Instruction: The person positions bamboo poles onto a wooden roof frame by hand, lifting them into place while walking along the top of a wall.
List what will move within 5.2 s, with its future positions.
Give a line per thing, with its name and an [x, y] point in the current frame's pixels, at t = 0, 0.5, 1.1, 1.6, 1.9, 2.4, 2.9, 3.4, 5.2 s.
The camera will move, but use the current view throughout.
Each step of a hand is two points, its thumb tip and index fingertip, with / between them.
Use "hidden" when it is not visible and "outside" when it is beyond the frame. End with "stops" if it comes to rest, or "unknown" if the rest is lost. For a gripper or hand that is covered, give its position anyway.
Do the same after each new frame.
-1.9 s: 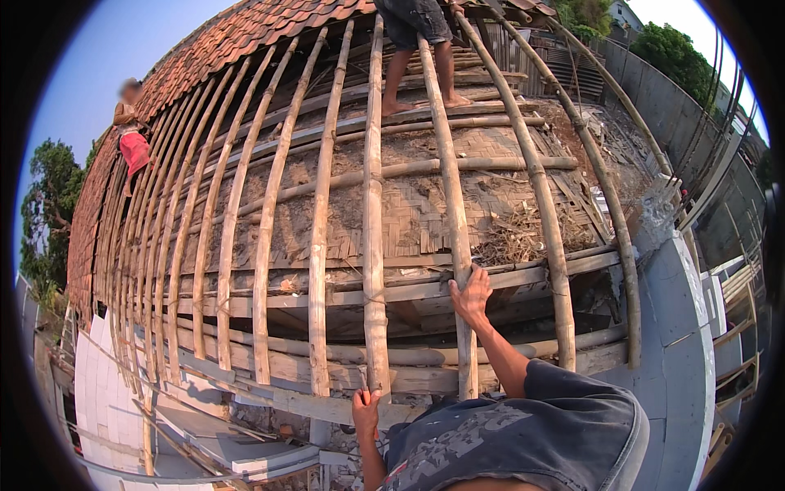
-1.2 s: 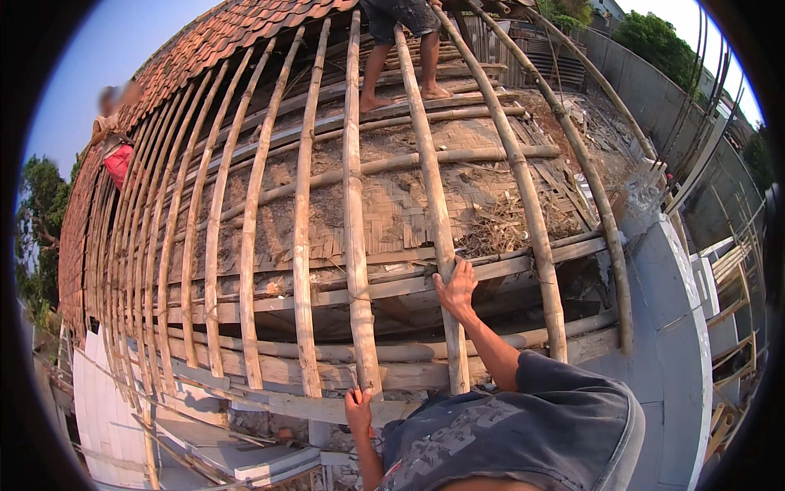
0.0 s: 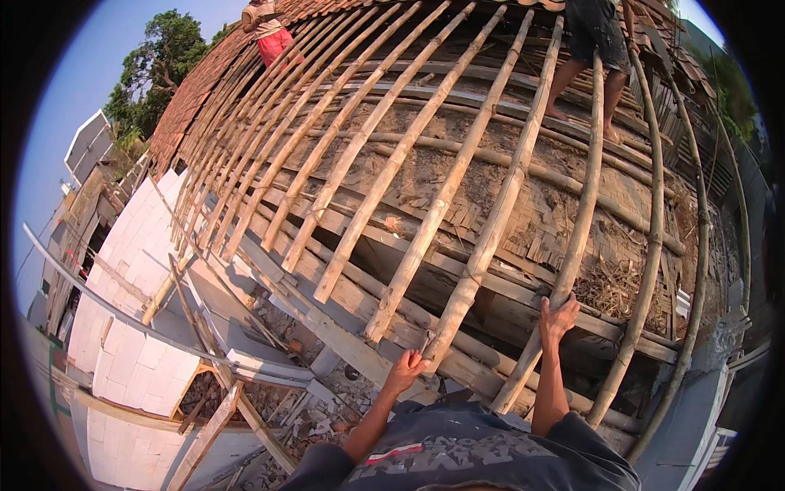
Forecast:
orange-handled pliers: [415, 358] [420, 358] [421, 357] [411, 359] [412, 357] [407, 346] [420, 323] [423, 328] [481, 314]
left hand: [430, 362]/[416, 353] [433, 361]/[419, 351] [436, 362]/[421, 354] [426, 364]/[412, 354] [426, 362]/[414, 355] [419, 345]/[414, 345] [433, 324]/[430, 326] [437, 330]/[431, 330] [437, 328]/[435, 324]
right hand: [548, 300]/[574, 293] [550, 301]/[576, 291] [553, 301]/[581, 292] [546, 302]/[574, 294] [545, 303]/[575, 295] [544, 302]/[573, 295] [544, 301]/[574, 294] [543, 300]/[574, 293] [473, 307]/[475, 307]

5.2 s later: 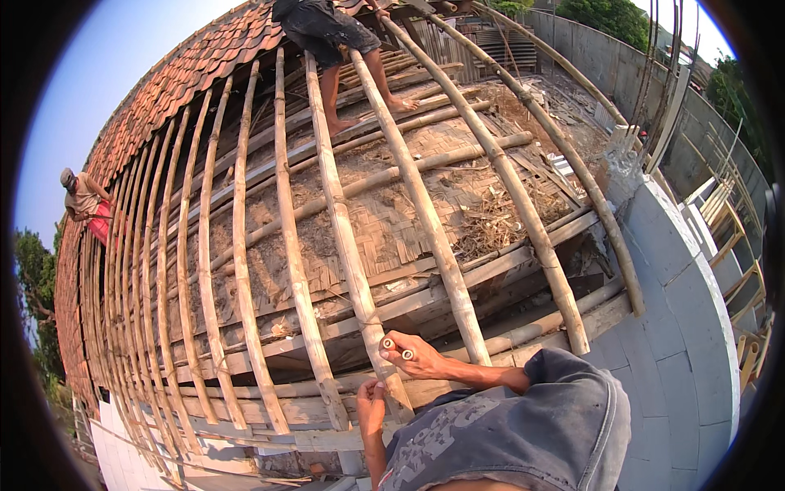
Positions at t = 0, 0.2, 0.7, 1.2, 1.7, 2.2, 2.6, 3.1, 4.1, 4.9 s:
orange-handled pliers: [396, 351] [398, 344] [403, 340] [428, 331] [416, 289] [387, 299] [374, 311] [374, 314] [368, 282] [374, 306]
left hand: [382, 383]/[379, 380] [390, 387]/[374, 382] [402, 390]/[379, 382] [405, 386]/[384, 377] stops
right hand: [385, 353]/[388, 349] [386, 347]/[391, 345] [389, 340]/[395, 348] [420, 309]/[416, 330] [419, 263]/[411, 267] [381, 284]/[378, 281] [371, 304]/[369, 297] [373, 304]/[379, 302] [341, 244]/[351, 252] [371, 289]/[368, 282]

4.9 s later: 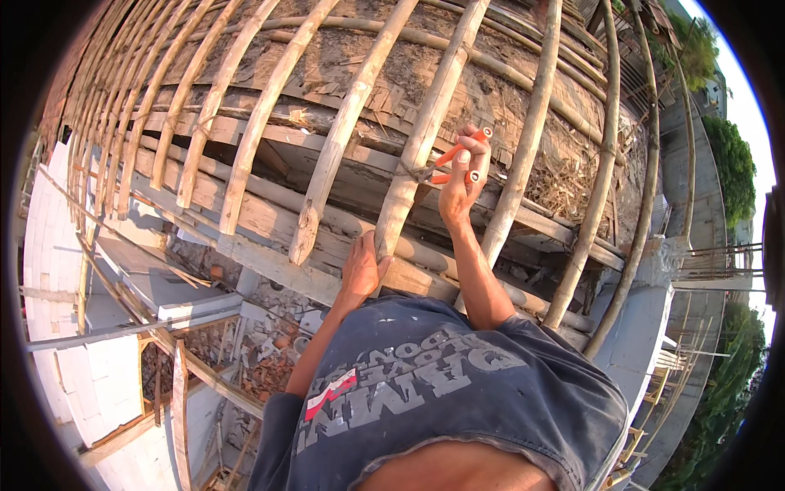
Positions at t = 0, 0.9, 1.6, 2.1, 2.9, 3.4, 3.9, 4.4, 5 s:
orange-handled pliers: [450, 166] [443, 140] [452, 151] [440, 165] [440, 166] [428, 147] [471, 176] [438, 163] [434, 165]
left hand: [391, 260]/[373, 232] [391, 262]/[376, 234] [392, 260]/[376, 234] [391, 259]/[376, 234] [391, 258]/[375, 233] [392, 258]/[374, 233] [391, 234]/[375, 209] [407, 177]/[410, 161] [401, 165]/[400, 159]
right hand: [464, 149]/[461, 139] [445, 99]/[448, 110] [485, 138]/[467, 134] [446, 168]/[444, 138] [448, 164]/[445, 150] [410, 125]/[422, 133] [501, 142]/[479, 148] [461, 148]/[443, 146] [444, 167]/[429, 151]

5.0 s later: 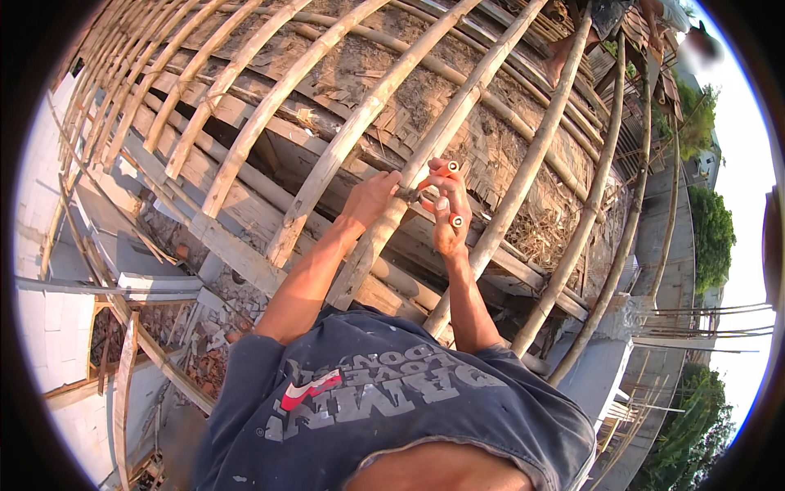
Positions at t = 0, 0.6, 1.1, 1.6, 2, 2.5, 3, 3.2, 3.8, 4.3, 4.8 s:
orange-handled pliers: [432, 194] [427, 202] [426, 196] [437, 189] [459, 217] [452, 219] [459, 235] [449, 234] [289, 242] [238, 327] [245, 323]
left hand: [395, 187]/[396, 181] [399, 196]/[398, 185] [398, 198]/[401, 188] [395, 198]/[397, 187] [378, 191]/[378, 188] [396, 200]/[404, 181] [378, 201]/[383, 194] [379, 201]/[387, 191] [306, 257]/[298, 247] [252, 333]/[248, 334] [253, 330]/[247, 331]
right hand: [442, 198]/[429, 179] [432, 215]/[438, 177] [430, 194]/[442, 183] [456, 149]/[448, 162] [494, 181]/[491, 186] [503, 189]/[480, 192] [503, 196]/[481, 208] [491, 192]/[474, 199] [385, 210]/[404, 198] [384, 216]/[416, 202] [386, 219]/[418, 206]

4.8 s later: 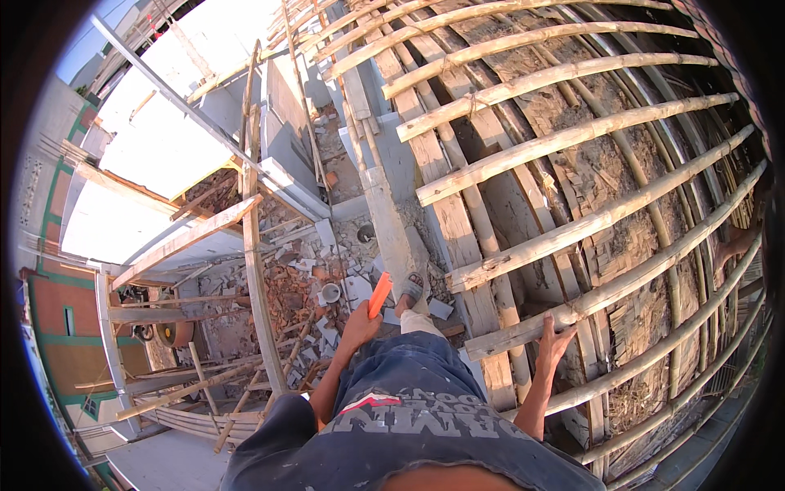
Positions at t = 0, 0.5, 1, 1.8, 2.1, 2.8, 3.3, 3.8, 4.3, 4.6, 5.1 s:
orange-handled pliers: [377, 303] [399, 232] [381, 201] [368, 84] [364, 66] [410, 84] [471, 110] [484, 167] [515, 234] [527, 249] [530, 235]
left hand: [380, 314]/[372, 309] [395, 244]/[393, 230] [381, 214]/[377, 207] [369, 92]/[363, 87] [361, 74]/[358, 65] [410, 93]/[409, 84] [467, 119]/[474, 110] [475, 176]/[484, 166] [505, 248]/[519, 234] [516, 259]/[530, 250] [517, 247]/[523, 241]
right hand: [551, 315]/[575, 319] [547, 324]/[571, 331] [554, 326]/[572, 333] [564, 339]/[571, 341] [556, 356]/[564, 359] [541, 336]/[559, 352] [545, 322]/[556, 336] [539, 312]/[554, 330] [540, 308]/[554, 325] [542, 311]/[555, 328] [544, 304]/[557, 319]

